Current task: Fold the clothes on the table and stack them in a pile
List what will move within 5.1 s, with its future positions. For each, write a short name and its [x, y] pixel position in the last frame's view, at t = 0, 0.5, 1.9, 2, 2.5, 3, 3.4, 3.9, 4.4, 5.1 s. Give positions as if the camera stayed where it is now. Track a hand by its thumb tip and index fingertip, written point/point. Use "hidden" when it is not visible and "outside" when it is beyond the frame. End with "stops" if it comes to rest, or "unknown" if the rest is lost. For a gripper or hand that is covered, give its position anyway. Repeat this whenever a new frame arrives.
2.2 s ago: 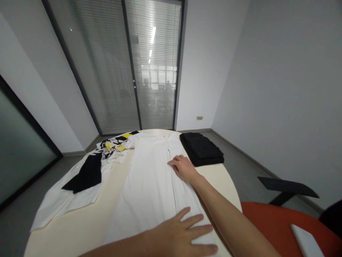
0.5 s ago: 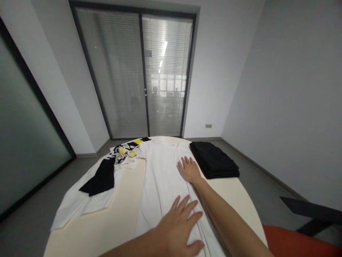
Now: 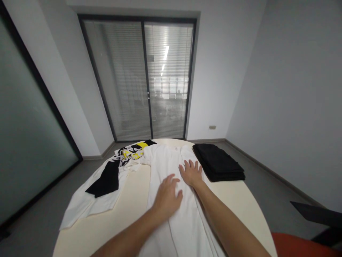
plain white T-shirt: [175, 194] [175, 194] [167, 178] [168, 177] [171, 176] [172, 178] [172, 178] [172, 178] [172, 176] [179, 177]
left hand: [179, 193]/[180, 183] [145, 159]/[142, 156] [137, 157]/[136, 150] [138, 156]/[137, 149] [157, 159]/[158, 151] [151, 165]/[151, 157] [148, 165]/[151, 163] [153, 161]/[153, 160] [160, 160]/[159, 158] [165, 172]/[167, 164]
right hand: [181, 166]/[186, 161] [181, 166]/[185, 161] [155, 161]/[155, 153] [153, 162]/[154, 155] [161, 145]/[156, 148] [163, 156]/[164, 148] [163, 156]/[159, 154] [162, 155]/[161, 155] [160, 148]/[161, 157] [168, 150]/[167, 151]

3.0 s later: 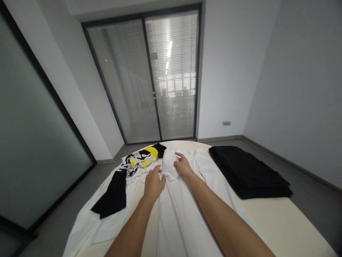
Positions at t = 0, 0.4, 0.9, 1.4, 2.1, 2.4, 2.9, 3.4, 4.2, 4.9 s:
plain white T-shirt: [188, 194] [189, 195] [188, 194] [189, 193] [197, 193] [199, 193] [200, 192] [201, 192] [201, 188] [203, 186]
left hand: [162, 176]/[161, 166] [158, 175]/[161, 173] [163, 172]/[163, 170] [171, 170]/[170, 168] [179, 186]/[181, 176] [188, 187]/[188, 180] [191, 194]/[189, 177] [194, 195]/[193, 180] [192, 193]/[193, 179] [192, 193]/[193, 179]
right hand: [174, 164]/[175, 154] [174, 164]/[170, 162] [174, 163]/[172, 163] [170, 155]/[172, 166] [180, 157]/[178, 158] [182, 160]/[186, 151] [187, 157]/[190, 149] [199, 154]/[197, 148] [182, 150]/[185, 148] [186, 149]/[188, 147]

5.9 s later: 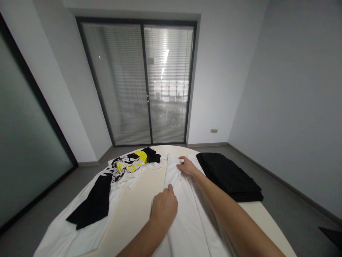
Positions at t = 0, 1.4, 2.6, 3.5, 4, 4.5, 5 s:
plain white T-shirt: [189, 197] [188, 203] [192, 224] [193, 224] [193, 223] [194, 226] [195, 228]
left hand: [170, 197]/[170, 190] [170, 218]/[166, 198] outside/[179, 254] [163, 230]/[166, 226] [163, 223]/[166, 222] outside outside
right hand: [179, 166]/[179, 160] [176, 170]/[182, 164] [188, 232]/[180, 219] outside outside [194, 218]/[188, 216] [186, 223]/[178, 222]

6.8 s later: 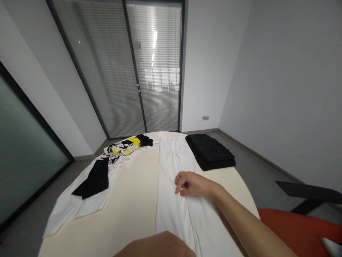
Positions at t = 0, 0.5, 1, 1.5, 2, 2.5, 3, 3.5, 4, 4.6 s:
plain white T-shirt: [180, 184] [180, 185] [181, 185] [180, 185] [181, 184] [180, 185] [180, 185] [178, 185] [176, 179] [174, 177]
left hand: outside [182, 251]/[187, 255] [189, 247]/[193, 254] outside outside [190, 251]/[195, 247] [189, 254]/[191, 209] [181, 228]/[180, 190] [174, 201]/[171, 178] [170, 213]/[177, 201]
right hand: [182, 193]/[175, 193] [178, 175]/[173, 175] [180, 173]/[175, 173] [178, 175]/[176, 175] [177, 172]/[174, 170] [176, 174]/[173, 173] [178, 172]/[174, 167] [176, 170]/[176, 160] [172, 165]/[176, 156] [178, 170]/[173, 167]

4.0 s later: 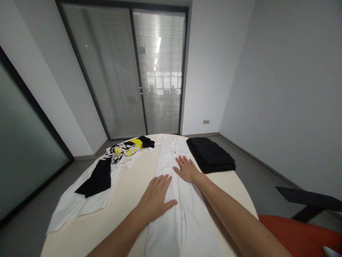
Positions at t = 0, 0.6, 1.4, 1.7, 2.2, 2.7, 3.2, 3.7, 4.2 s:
left hand: [175, 203]/[173, 180] [171, 213]/[178, 202] [182, 227]/[181, 229] [182, 231]/[181, 233] [172, 252]/[171, 231] [168, 232]/[171, 231] [171, 220]/[172, 206] [165, 194]/[157, 199] [162, 180]/[162, 183]
right hand: [174, 167]/[177, 158] [179, 172]/[174, 169] [180, 178]/[176, 181] [180, 181]/[175, 184] [181, 187]/[178, 186] [182, 222]/[181, 212] [179, 209]/[176, 205] [180, 190]/[178, 191] [178, 180]/[176, 179]

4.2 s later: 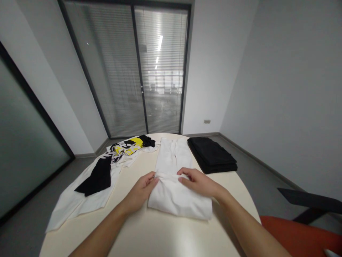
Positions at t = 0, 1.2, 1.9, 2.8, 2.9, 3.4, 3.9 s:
plain white T-shirt: [175, 181] [178, 192] [177, 196] [178, 196] [177, 196] [178, 202] [179, 207]
left hand: [163, 180]/[163, 183] [166, 195]/[161, 194] [159, 188]/[158, 189] [158, 181]/[157, 170] [157, 181]/[157, 169] [159, 184]/[158, 169] [156, 175]/[158, 171]
right hand: [179, 180]/[177, 179] [181, 186]/[179, 185] [180, 184]/[177, 183] [186, 176]/[185, 169] [190, 176]/[188, 174] [188, 176]/[183, 169] [188, 170]/[187, 166]

